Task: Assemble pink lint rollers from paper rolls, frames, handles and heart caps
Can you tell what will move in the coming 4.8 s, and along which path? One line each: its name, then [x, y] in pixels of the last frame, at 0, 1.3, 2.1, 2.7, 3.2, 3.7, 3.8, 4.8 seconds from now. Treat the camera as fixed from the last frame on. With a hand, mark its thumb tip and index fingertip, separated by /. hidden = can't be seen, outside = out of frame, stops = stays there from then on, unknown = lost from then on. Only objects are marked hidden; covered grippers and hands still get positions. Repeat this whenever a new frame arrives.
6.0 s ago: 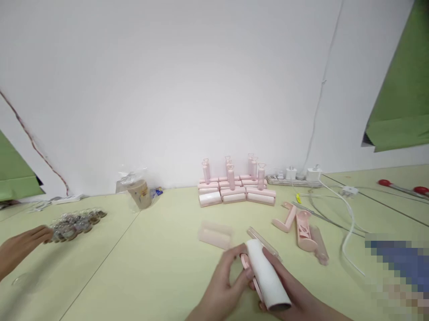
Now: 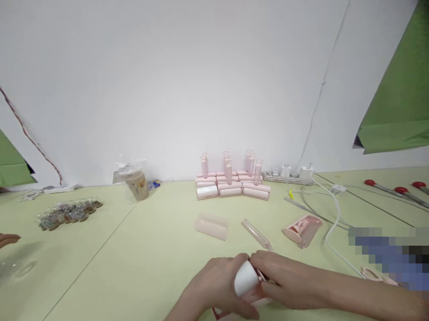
white paper roll: [245, 279] [233, 250] [232, 262] [228, 256] [246, 236] [247, 247] [249, 249] [241, 255]
pink roller frame: [249, 300] [238, 237] [240, 250] [235, 244] [249, 224] [247, 236] [249, 238] [240, 246]
translucent pink handle: [257, 234] [252, 215] [256, 223] [256, 228] [264, 209] [254, 221] [254, 223] [241, 230]
translucent roller cover: [212, 226] [212, 226] [212, 226] [212, 226] [219, 230] [248, 256] [249, 258] [243, 260]
left hand: [255, 313]/[251, 273] [226, 234]/[223, 222] [227, 241]/[228, 232] [228, 239]/[222, 231] [215, 241]/[209, 216] [241, 266]/[231, 239] [243, 268]/[231, 240] [230, 253]/[217, 224]
right hand: [266, 281]/[258, 285] [253, 207]/[251, 204] [251, 219]/[255, 214] [251, 228]/[261, 226] [264, 203]/[264, 199] [252, 223]/[248, 214] [251, 224]/[246, 214] unknown

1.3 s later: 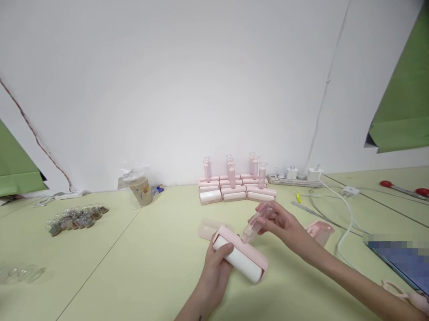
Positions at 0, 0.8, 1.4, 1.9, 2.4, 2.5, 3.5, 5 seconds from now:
white paper roll: [238, 260] [238, 274] [233, 268] [251, 246] [254, 258] [255, 259] [248, 265] [250, 267]
pink roller frame: [243, 247] [246, 261] [240, 256] [254, 234] [253, 246] [255, 248] [246, 255] [254, 258]
translucent pink handle: [257, 223] [261, 232] [261, 237] [270, 216] [260, 230] [260, 231] [246, 238] [249, 243]
translucent roller cover: [208, 229] [208, 229] [208, 229] [223, 239] [254, 268] [255, 269] [250, 271] [248, 273]
pink heart cap: [399, 292] [399, 292] [399, 292] [399, 292] [399, 292] [399, 292] hidden [244, 218]
left hand: [231, 243]/[228, 230] [232, 251]/[232, 241] [233, 249]/[227, 240] [220, 250]/[213, 223] [248, 278]/[236, 247] [250, 279]/[236, 249] [235, 263]/[222, 231] [252, 233]/[254, 233]
right hand: [258, 215]/[256, 211] [256, 227]/[260, 222] [256, 238]/[267, 235] [269, 211]/[270, 206] [257, 232]/[253, 222] [256, 233]/[250, 222] unknown

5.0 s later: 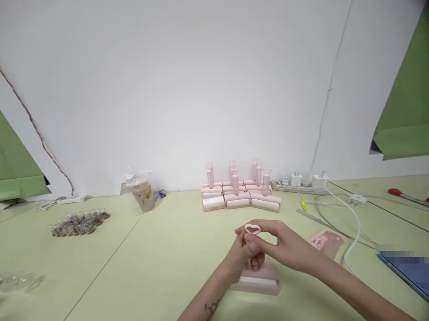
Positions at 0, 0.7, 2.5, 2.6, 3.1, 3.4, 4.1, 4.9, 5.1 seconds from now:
white paper roll: [257, 282] [263, 292] hidden hidden [247, 280] [249, 279] [209, 205] [212, 203] [212, 203]
white paper roll: [213, 203] [213, 203] [213, 203] [213, 203] [213, 203] [215, 203] [189, 256] [268, 277] [267, 273]
pink roller frame: [261, 271] [266, 278] [229, 255] [230, 255] [251, 269] [246, 267] [207, 199] [212, 197] [212, 197]
translucent pink handle: [255, 254] [253, 256] hidden hidden [248, 250] [246, 248] [210, 182] stops
translucent roller cover: [256, 288] [263, 300] hidden hidden [243, 285] [247, 283] [208, 208] [212, 205] [212, 205]
translucent roller cover: [214, 208] [214, 208] [214, 208] [214, 208] [214, 208] [216, 208] [191, 265] [251, 276] [246, 263]
pink heart cap: [253, 230] [250, 232] [254, 235] [256, 235] [247, 228] [245, 228] [209, 169] [209, 173] [209, 173]
left hand: [259, 244]/[260, 244] [240, 227]/[254, 252] unknown
right hand: [246, 234]/[247, 248] [240, 230]/[243, 242] [246, 253]/[229, 246] [236, 242]/[231, 242] [266, 294]/[249, 252] [265, 291]/[251, 269] [206, 203]/[205, 196] [268, 247]/[244, 263] [269, 246]/[252, 254]

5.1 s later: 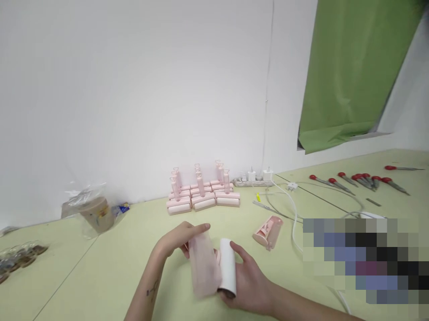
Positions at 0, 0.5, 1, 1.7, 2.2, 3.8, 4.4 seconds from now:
white paper roll: [227, 267] [231, 257] [232, 260] [228, 296] [230, 300] [221, 288] [211, 276]
translucent roller cover: [204, 265] [193, 237] stops
round pink end plug: hidden [213, 290] [199, 295] [211, 260] [215, 261] [214, 268] hidden
round pink end plug: [218, 257] [223, 250] [223, 252] [217, 309] [219, 315] [212, 304] [223, 287]
left hand: [208, 223]/[199, 240] [194, 250]/[181, 233] [210, 309]/[204, 290] [205, 256]/[205, 253] [205, 259]/[206, 249] [211, 276]/[216, 263] [199, 259]/[207, 263]
right hand: [229, 241]/[214, 253] [231, 242]/[222, 243] [228, 247]/[223, 246] [215, 275]/[213, 309] [217, 280]/[215, 315] [221, 271]/[220, 307] [218, 277]/[210, 271]

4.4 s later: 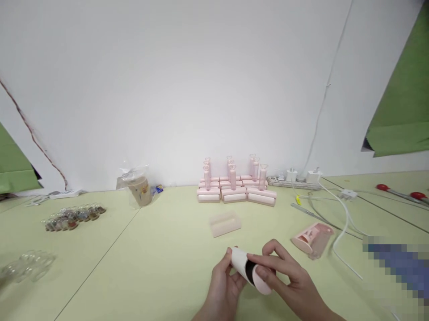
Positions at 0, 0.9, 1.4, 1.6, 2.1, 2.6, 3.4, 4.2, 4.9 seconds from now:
white paper roll: [244, 265] [249, 252] [228, 256] [227, 255] [227, 253] [216, 245] [226, 256] [249, 273] [244, 294]
pink roller frame: [310, 238] [310, 238] [303, 239] [296, 232] [260, 235] [265, 216] [237, 245] [258, 285] [262, 291]
round pink end plug: [262, 279] [252, 275] [229, 279] [229, 278] [229, 276] [223, 265] [240, 280] hidden hidden
left hand: [232, 246]/[239, 252] [243, 241]/[248, 242] [224, 233]/[228, 238] [223, 231]/[228, 237] [220, 231]/[226, 236] [206, 227]/[209, 229] [216, 237]/[210, 233] [258, 301]/[256, 258] [245, 313]/[258, 277]
right hand: [256, 269]/[247, 260] [248, 292]/[236, 284] [313, 237]/[295, 228] [298, 229]/[300, 229] [264, 241]/[257, 231] [264, 219]/[257, 211] [236, 247]/[233, 236] [265, 284]/[261, 276] [273, 304]/[254, 286]

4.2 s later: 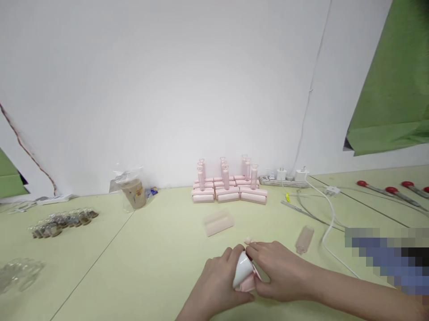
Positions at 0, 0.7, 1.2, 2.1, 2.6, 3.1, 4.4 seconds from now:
white paper roll: [243, 269] [238, 290] [232, 250] [218, 225] [219, 233] stops
pink roller frame: [251, 280] [255, 284] [243, 249] [215, 216] [218, 225] stops
translucent pink handle: [305, 239] [305, 239] [305, 239] [305, 239] [305, 239] [229, 218] [213, 218]
translucent roller cover: [219, 223] [219, 223] [219, 223] [221, 235] stops
left hand: [251, 295]/[248, 253] [238, 307]/[249, 271] [229, 238]/[225, 218] [215, 241]/[205, 220] [214, 240]/[206, 217] [215, 241]/[209, 222] [215, 242]/[209, 224]
right hand: [256, 278]/[253, 271] [264, 295]/[247, 280] [248, 254]/[243, 244] [211, 222]/[205, 211] [280, 234]/[264, 230] [234, 221]/[224, 214] [197, 223]/[204, 220]

